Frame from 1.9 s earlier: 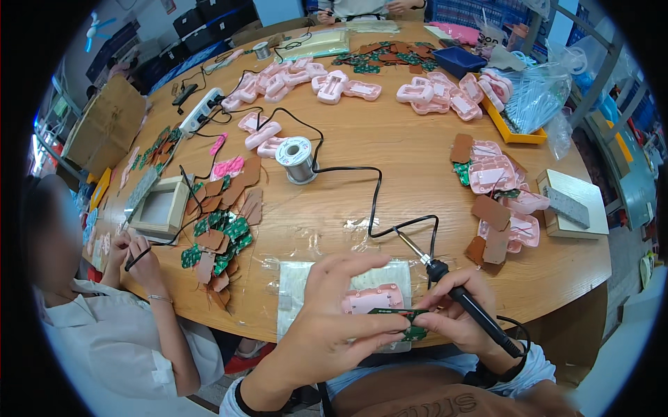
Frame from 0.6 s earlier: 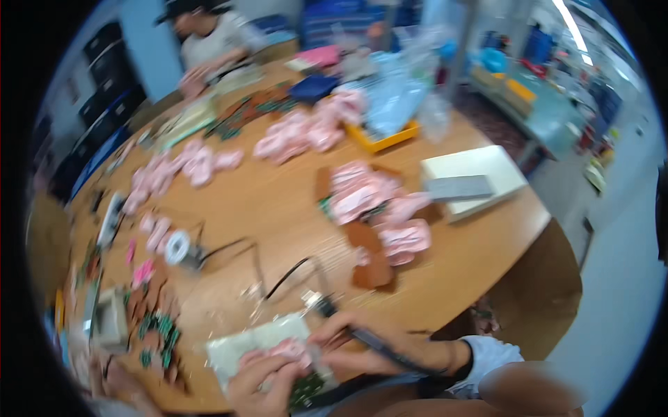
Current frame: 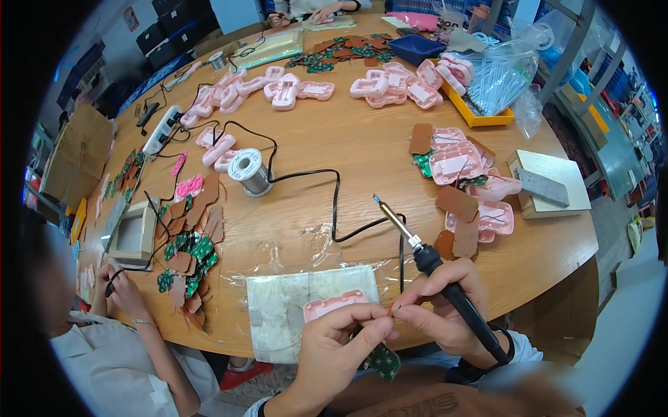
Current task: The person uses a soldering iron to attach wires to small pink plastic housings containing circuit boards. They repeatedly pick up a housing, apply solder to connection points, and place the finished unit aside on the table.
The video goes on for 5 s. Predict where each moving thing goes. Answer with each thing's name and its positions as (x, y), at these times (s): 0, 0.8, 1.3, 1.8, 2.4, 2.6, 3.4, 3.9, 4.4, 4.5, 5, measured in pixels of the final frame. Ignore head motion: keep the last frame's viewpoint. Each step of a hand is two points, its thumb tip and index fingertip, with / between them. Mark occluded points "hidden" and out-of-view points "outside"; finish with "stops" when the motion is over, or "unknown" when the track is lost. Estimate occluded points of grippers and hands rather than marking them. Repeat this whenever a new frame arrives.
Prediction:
black soldering iron: (447, 284) (452, 327) (436, 336) (446, 328) (437, 331) (441, 328) (454, 313) (452, 313) (433, 325) (431, 325) (442, 319)
green and brown circuit board: (381, 360) (338, 348) (338, 351) (338, 350) (338, 349) (338, 349) (333, 349) (338, 351) hidden hidden hidden
left hand: (385, 323)/(390, 314) (348, 328)/(342, 326) (350, 327)/(343, 326) (350, 326)/(342, 326) (349, 326)/(344, 327) (350, 325)/(344, 325) (349, 329)/(346, 327) (347, 320)/(345, 318) (352, 318)/(344, 325) stops
right hand: (396, 318)/(422, 288) (439, 344)/(450, 319) (427, 350)/(433, 335) (434, 345)/(442, 326) (426, 346)/(433, 331) (429, 344)/(436, 328) (443, 332)/(452, 304) (438, 331)/(448, 306) (424, 337)/(429, 322) (423, 338)/(427, 323) (432, 333)/(439, 317)

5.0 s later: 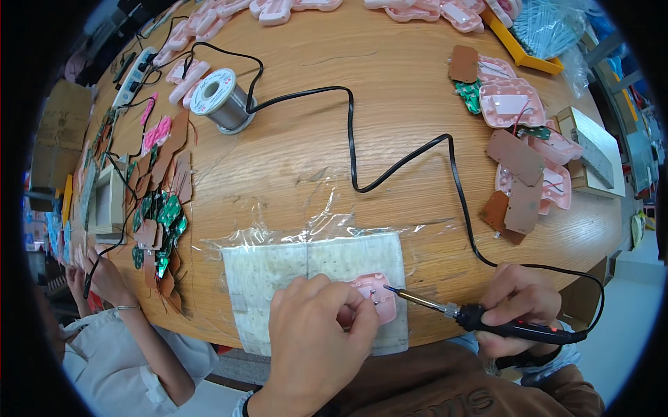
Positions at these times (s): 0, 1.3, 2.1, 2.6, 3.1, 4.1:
black soldering iron: (487, 321) (496, 312) (501, 296) (499, 282) (536, 299) (514, 293)
pink plastic housing: (369, 294) (382, 225) (517, 115) stops
green and brown circuit board: hidden (357, 299) (496, 150) stops
pink plastic housing: (188, 81) (188, 81) (188, 81) (178, 94) (325, 303) (380, 303)
left hand: (363, 308)/(353, 316) (396, 283)/(380, 193) (171, 86)/(167, 74) (174, 107)/(171, 103) (275, 302)/(286, 275) (306, 239)/(293, 228)
right hand: (469, 335)/(486, 320) (481, 320)/(496, 307) (483, 293)/(504, 288) (484, 277)/(498, 272) (515, 304)/(544, 291) (495, 301)/(521, 284)

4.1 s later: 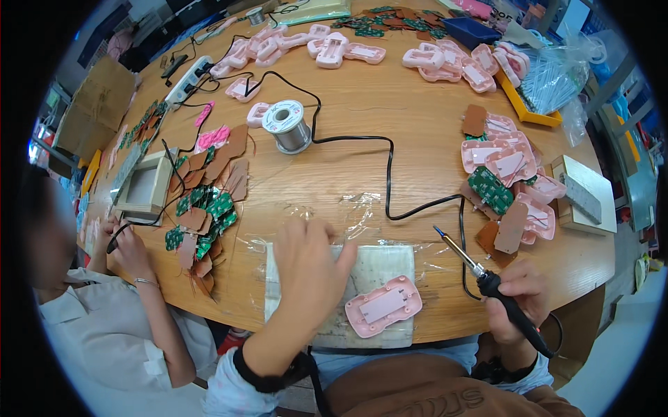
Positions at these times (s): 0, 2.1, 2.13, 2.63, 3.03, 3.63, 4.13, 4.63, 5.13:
black soldering iron: (500, 296) (493, 323) (491, 325) (480, 335) (491, 331) (512, 308) (506, 307) (520, 302) (510, 257)
green and brown circuit board: hidden hidden hidden hidden hidden hidden (197, 218) (199, 225) (359, 326)
left hand: (340, 245)/(331, 235) (390, 318)/(385, 320) (390, 320)/(385, 321) (393, 321)/(387, 323) (392, 320)/(387, 321) (222, 202)/(214, 197) (193, 217)/(189, 223) (162, 237)/(169, 232) (296, 310)/(304, 303)
right hand: (485, 304)/(504, 288) (477, 337)/(488, 324) (478, 338)/(489, 325) (471, 347)/(477, 338) (480, 343)/(491, 332) (503, 320)/(516, 303) (495, 320)/(509, 301) (523, 331)/(518, 288) (449, 304)/(483, 266)

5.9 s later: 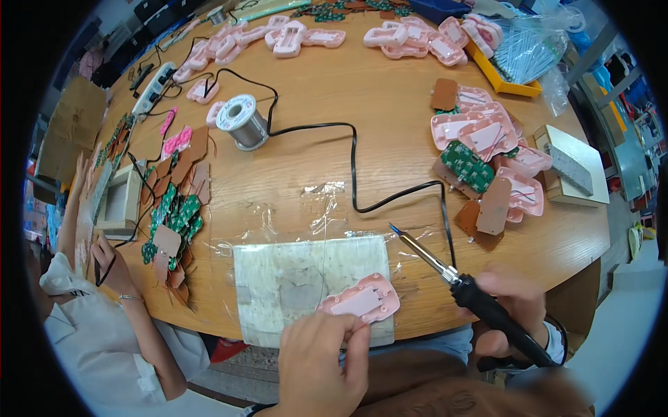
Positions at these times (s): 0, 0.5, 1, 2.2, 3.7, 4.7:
black soldering iron: (482, 304) (490, 323) (465, 335) (474, 328) (473, 315) (486, 319)
green and brown circuit board: (342, 357) (291, 312) (291, 317) (290, 317) hidden (309, 333)
left hand: (362, 330)/(355, 331) (370, 316)/(367, 310) (368, 317)/(364, 315) (370, 317)/(364, 313) (367, 298)/(364, 297) (360, 324)/(348, 276)
right hand: (451, 337)/(471, 286) (472, 342)/(496, 314) (452, 348)/(465, 332) (459, 344)/(474, 325) (462, 329)/(474, 313) (469, 330)/(483, 314)

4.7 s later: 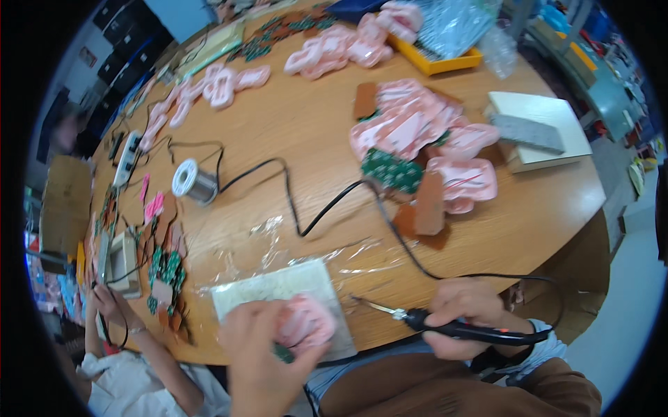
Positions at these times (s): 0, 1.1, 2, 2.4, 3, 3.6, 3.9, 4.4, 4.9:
black soldering iron: (438, 324) (435, 304) (470, 292) (457, 290) (451, 308) (417, 359) (414, 350) (403, 346) (408, 345)
pink plastic housing: (304, 324) (415, 145) stops
green and brown circuit board: (283, 352) (384, 179) stops
pink plastic housing: (221, 87) (224, 90) (298, 330) (317, 330) (330, 318) stops
left hand: (312, 341)/(283, 303) (245, 102)/(221, 96) (290, 300)/(297, 316) (282, 323)/(282, 315) (242, 298)/(240, 292) (323, 337)/(314, 332) (318, 329)/(311, 331) stops
right hand: (424, 337)/(431, 321) (423, 295)/(431, 319) (456, 305)/(479, 280) (442, 303)/(460, 279) (433, 322)/(451, 296) (408, 372)/(413, 358) (405, 365)/(406, 349) (395, 358)/(394, 346) (397, 360)/(398, 347)

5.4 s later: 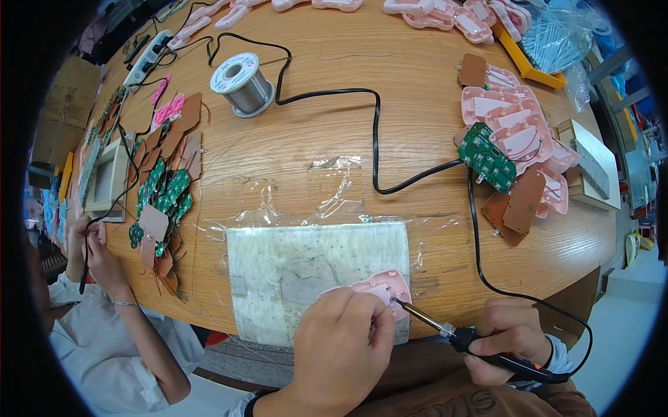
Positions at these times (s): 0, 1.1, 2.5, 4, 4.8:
black soldering iron: (479, 346) (478, 338) (537, 302) (540, 273) (491, 340)
green and brown circuit board: (153, 222) (153, 222) (209, 255) (480, 191) (480, 191)
thin strand of solder wire: (256, 352) (256, 350) (372, 244) stops
left hand: (384, 313)/(377, 316) (382, 301)/(375, 307) (173, 254)/(159, 252) (439, 334)/(439, 312) (384, 313)/(380, 312)
right hand: (461, 362)/(478, 345) (461, 350)/(474, 341) (537, 343)/(542, 278) (469, 332)/(511, 291) (474, 354)/(493, 335)

